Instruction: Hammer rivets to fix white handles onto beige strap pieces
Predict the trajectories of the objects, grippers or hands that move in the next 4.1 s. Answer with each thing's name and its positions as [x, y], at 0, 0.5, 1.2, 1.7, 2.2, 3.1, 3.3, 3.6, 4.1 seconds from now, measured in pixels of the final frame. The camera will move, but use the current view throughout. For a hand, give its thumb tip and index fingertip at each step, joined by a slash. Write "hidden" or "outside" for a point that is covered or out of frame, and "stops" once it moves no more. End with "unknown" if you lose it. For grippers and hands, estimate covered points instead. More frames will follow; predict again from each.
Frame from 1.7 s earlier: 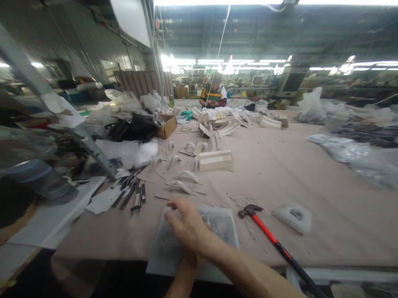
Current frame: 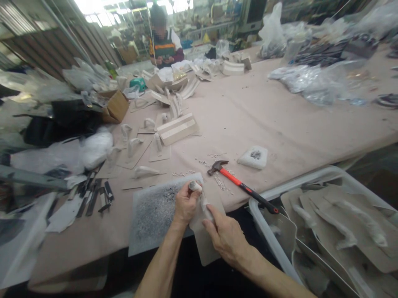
red and black claw hammer: [239, 184] [238, 181] [237, 178] [240, 185] [233, 183] [235, 189] [235, 189] [235, 189] [239, 200]
white-wrapped metal punch: [194, 187] [196, 186] [200, 186] [201, 188] [201, 189] [186, 183] [193, 184] [195, 184] [198, 187]
left hand: [201, 188]/[200, 184] [200, 189]/[202, 186] [203, 191]/[205, 190] [203, 193]/[205, 193] [204, 194]/[205, 193] [192, 185]/[190, 182] [199, 187]/[198, 183] [199, 188]/[199, 184] [202, 190]/[204, 187]
right hand: [208, 217]/[207, 205] [240, 191]/[242, 187] [232, 183]/[237, 192] [239, 187]/[245, 196] [230, 189]/[228, 184] [201, 217]/[203, 199] [198, 224]/[201, 207] [226, 193]/[229, 185] [230, 191]/[231, 194]

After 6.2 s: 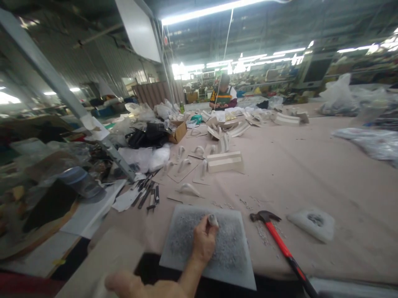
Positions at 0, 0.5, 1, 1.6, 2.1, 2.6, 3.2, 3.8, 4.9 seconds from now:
red and black claw hammer: [283, 248] [283, 248] [283, 248] [283, 248] [291, 258] [291, 246] [285, 249] [291, 259] [277, 248]
white-wrapped metal punch: [213, 221] [215, 218] [208, 220] [228, 220] [230, 222] [233, 227] [233, 226] [221, 211] [233, 226]
beige panel with white handle: [188, 191] [191, 190] [238, 265] [239, 274] [241, 275] [240, 281] [240, 279] [231, 285] [244, 284]
left hand: [218, 223]/[218, 221] [217, 219]/[218, 218] [214, 222]/[211, 216] [234, 225]/[233, 221] [235, 229]/[236, 225] [235, 231]/[237, 230] [235, 232]/[238, 230] [228, 213]/[224, 212] [239, 232]/[238, 228]

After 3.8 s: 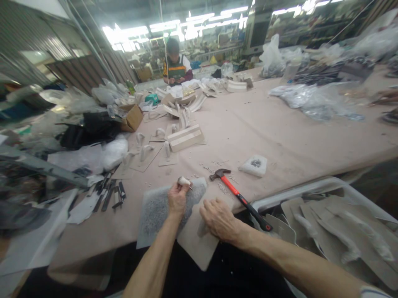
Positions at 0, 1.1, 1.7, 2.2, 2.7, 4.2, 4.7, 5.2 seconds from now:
red and black claw hammer: [238, 195] [234, 191] [233, 182] [250, 164] [235, 191] [234, 183] stops
white-wrapped metal punch: [184, 181] [197, 189] [200, 189] [200, 191] [201, 194] hidden [123, 151] [141, 147]
beige panel with white handle: [201, 232] [211, 226] [210, 228] [211, 227] [211, 229] hidden hidden hidden
beige panel with white handle: [140, 140] [140, 140] [140, 140] [140, 140] [140, 140] [140, 140] [140, 140] [148, 140]
left hand: [189, 181]/[187, 182] [202, 192]/[202, 189] [202, 195]/[203, 196] stops
right hand: [207, 214]/[205, 215] [234, 196]/[236, 194] [228, 185]/[233, 192] [236, 177]/[240, 184] [234, 191]/[238, 198] unknown

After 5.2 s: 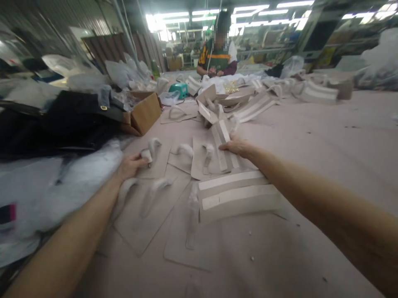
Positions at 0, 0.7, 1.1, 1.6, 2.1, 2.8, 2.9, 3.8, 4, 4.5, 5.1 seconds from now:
white-wrapped metal punch: [125, 220] [190, 215] hidden hidden hidden hidden hidden hidden hidden hidden hidden
beige panel with white handle and taped back: [238, 195] outside hidden hidden hidden hidden hidden hidden hidden hidden hidden
beige panel with white handle and taped back: [224, 145] [258, 244] hidden hidden hidden hidden hidden hidden hidden hidden hidden
beige panel with white handle: [192, 219] outside hidden hidden hidden hidden hidden hidden hidden hidden hidden
beige panel with white handle: [152, 203] outside outside outside stops
beige panel with white handle: [124, 197] outside outside outside stops
beige panel with white handle: [156, 181] [195, 216] [183, 221] stops
beige panel with white handle: [183, 155] [226, 246] [224, 253] stops
beige panel with white handle: [208, 158] [257, 274] outside outside stops
right hand: [221, 148]/[221, 142] [296, 259]/[276, 237] unknown

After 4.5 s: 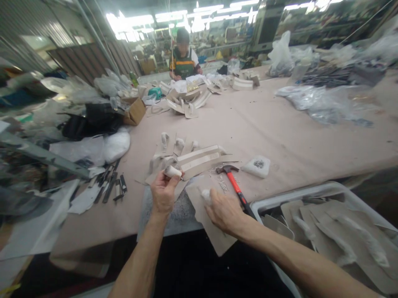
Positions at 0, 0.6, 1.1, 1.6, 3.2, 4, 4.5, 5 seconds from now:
red and black claw hammer: [238, 190] [238, 190] [239, 194] [246, 168] hidden [239, 193] [239, 193] [236, 191]
white-wrapped metal punch: [173, 172] [197, 187] [200, 189] [202, 190] [190, 184] [173, 188] [195, 189] [196, 191]
beige panel with white handle and taped back: [200, 160] [200, 160] [200, 160] [200, 160] [205, 153] [200, 227] [208, 229] [206, 225]
beige panel with white handle and taped back: [213, 211] [207, 219] [208, 223] [208, 222] hidden hidden hidden hidden
left hand: [181, 175]/[178, 171] [201, 191]/[200, 187] [202, 194]/[204, 190] [203, 194]/[205, 191] [194, 186]/[194, 182] [178, 187]/[176, 187] [200, 191]/[200, 189] [200, 195]/[201, 191]
right hand: [209, 205]/[211, 199] [222, 196]/[226, 187] [232, 189]/[235, 194] [243, 179]/[250, 187] [180, 167]/[169, 155] [215, 237]/[211, 238] [219, 241]/[211, 235] [239, 198]/[238, 192]

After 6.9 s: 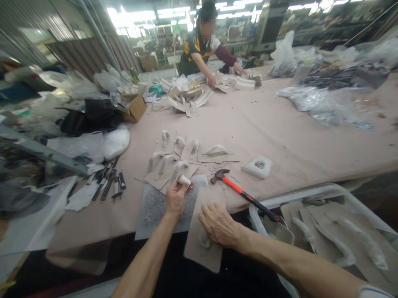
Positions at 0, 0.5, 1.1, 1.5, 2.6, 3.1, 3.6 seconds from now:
red and black claw hammer: [243, 193] [243, 193] [236, 188] [240, 200] [235, 190] [241, 195] [241, 195]
white-wrapped metal punch: [184, 180] [192, 182] [198, 182] [200, 184] [203, 187] [182, 184] hidden
beige panel with white handle and taped back: [206, 228] [207, 216] [211, 216] [212, 217] [212, 219] [206, 217] hidden
left hand: [189, 182]/[187, 181] [198, 185]/[196, 181] [203, 186]/[202, 183] [203, 189]/[205, 186] [205, 191]/[208, 187] [188, 184]/[186, 183] [188, 190]/[187, 189]
right hand: [205, 221]/[204, 221] [205, 214]/[208, 198] [233, 193]/[236, 188] [231, 194]/[233, 197] [235, 191]/[238, 195] [209, 198]/[203, 195] [169, 183]/[163, 171]

